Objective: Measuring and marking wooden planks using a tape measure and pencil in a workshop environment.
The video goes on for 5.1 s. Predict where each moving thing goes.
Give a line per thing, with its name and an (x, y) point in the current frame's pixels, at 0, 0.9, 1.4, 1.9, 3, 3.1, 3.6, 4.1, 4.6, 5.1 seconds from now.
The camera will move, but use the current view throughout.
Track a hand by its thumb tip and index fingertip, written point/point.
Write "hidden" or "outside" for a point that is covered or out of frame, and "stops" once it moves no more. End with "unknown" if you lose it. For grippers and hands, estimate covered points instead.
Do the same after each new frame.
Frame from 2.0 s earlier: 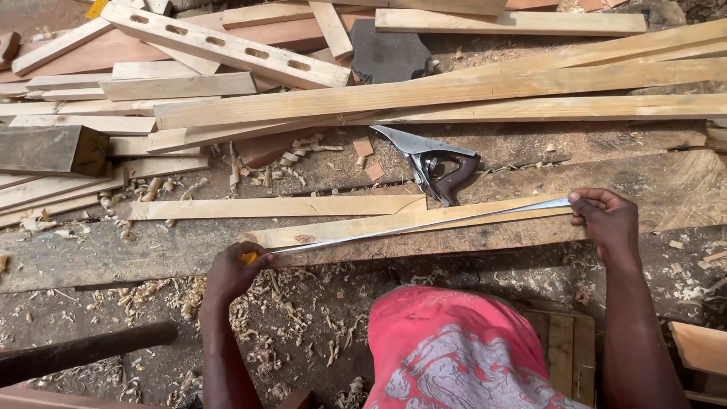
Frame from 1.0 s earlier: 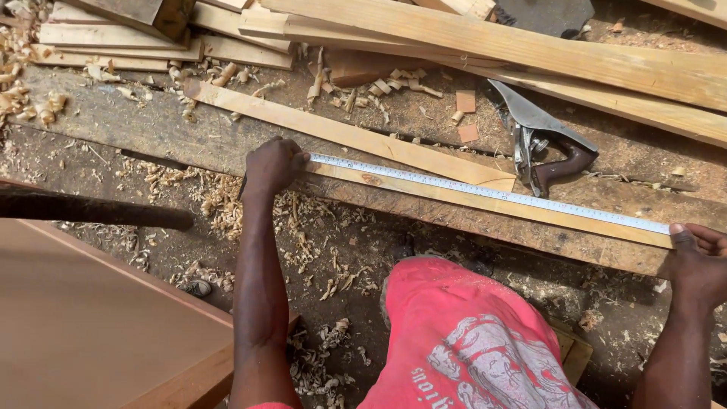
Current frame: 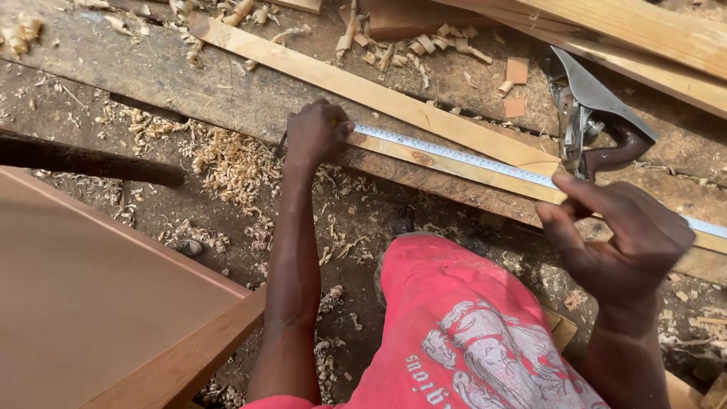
yellow tape measure: (332, 127) (336, 120) (323, 123) (360, 129) (317, 179) (323, 192) (369, 225) (358, 199) (346, 173) (403, 192)
short pale wooden slat with a knot: (511, 184) (511, 184) (528, 189) (546, 187) (292, 119) (257, 109) (223, 99) (233, 94) (188, 78) (189, 71)
short wooden slat with pencil marks: (375, 97) (375, 97) (375, 97) (375, 97) (375, 97) (375, 97) (375, 97) (375, 97) (371, 81) (365, 137)
left hand: (353, 121)/(347, 126) (358, 129)/(350, 128) (361, 122)/(350, 130) (403, 122)/(395, 120) (324, 146)/(324, 142) (330, 162)/(333, 160) (385, 194)/(373, 197) (388, 154)/(358, 157) (349, 139)/(332, 137) (396, 143)/(401, 153)
right hand: (557, 210)/(574, 195) (701, 246)/outside outside outside (454, 194)/(470, 166) (419, 183)/(431, 154) (533, 154)/(539, 140) (524, 165)/(530, 140) (515, 141)/(516, 159) (531, 193)/(530, 188)

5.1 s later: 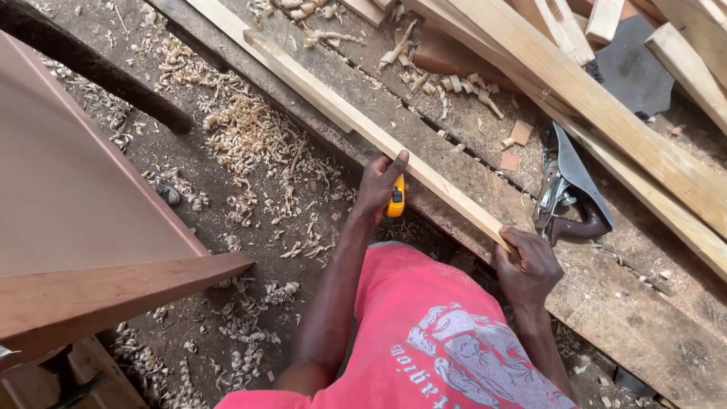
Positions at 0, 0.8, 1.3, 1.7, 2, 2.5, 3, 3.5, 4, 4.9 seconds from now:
yellow tape measure: (395, 198) (412, 160) (432, 191) (527, 227) (538, 229) (553, 230) (501, 163) (533, 133) (495, 142) (447, 176)
short wooden slat with pencil marks: (381, 139) (429, 121) (470, 103) stops
long pale wooden plank: (630, 134) (630, 134) outside (615, 217) (615, 213) (615, 210) (556, 150) (542, 91) (622, 4) (622, 4)
long pale wooden plank: hidden (704, 157) (704, 157) (704, 157) (704, 157) (682, 155) (617, 130) (614, 96) (611, 63) (568, 232)
long pale wooden plank: hidden hidden outside outside outside outside outside (662, 49) outside (639, 82)
long pale wooden plank with a knot: (636, 187) (636, 187) (636, 187) (636, 187) (636, 187) (636, 187) (614, 150) hidden hidden (580, 130)
left hand: (405, 153)/(405, 164) (431, 126)/(413, 134) (483, 175)/(469, 172) (562, 183)/(550, 218) (570, 185)/(559, 223) (589, 184)/(577, 223) (523, 110)/(517, 140) (561, 75)/(556, 94) (513, 106)/(519, 107) (456, 134)/(460, 135)
right hand: (500, 239)/(501, 233) (683, 208)/outside (690, 203)/(721, 203) (681, 212)/(711, 201) (678, 222)/(704, 210) (664, 225)/(719, 163) (695, 203)/(720, 169) unknown

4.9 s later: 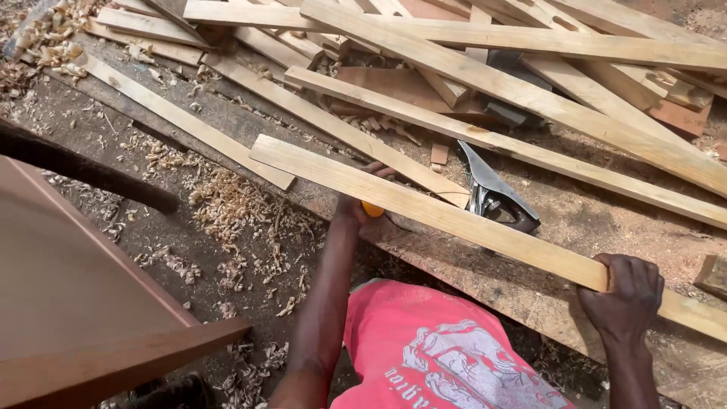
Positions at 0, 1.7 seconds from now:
long pale wooden plank: (500, 237) (500, 253)
left hand: (366, 170)/(376, 170) outside
right hand: (585, 273)/(603, 260) (425, 243)/(453, 234)

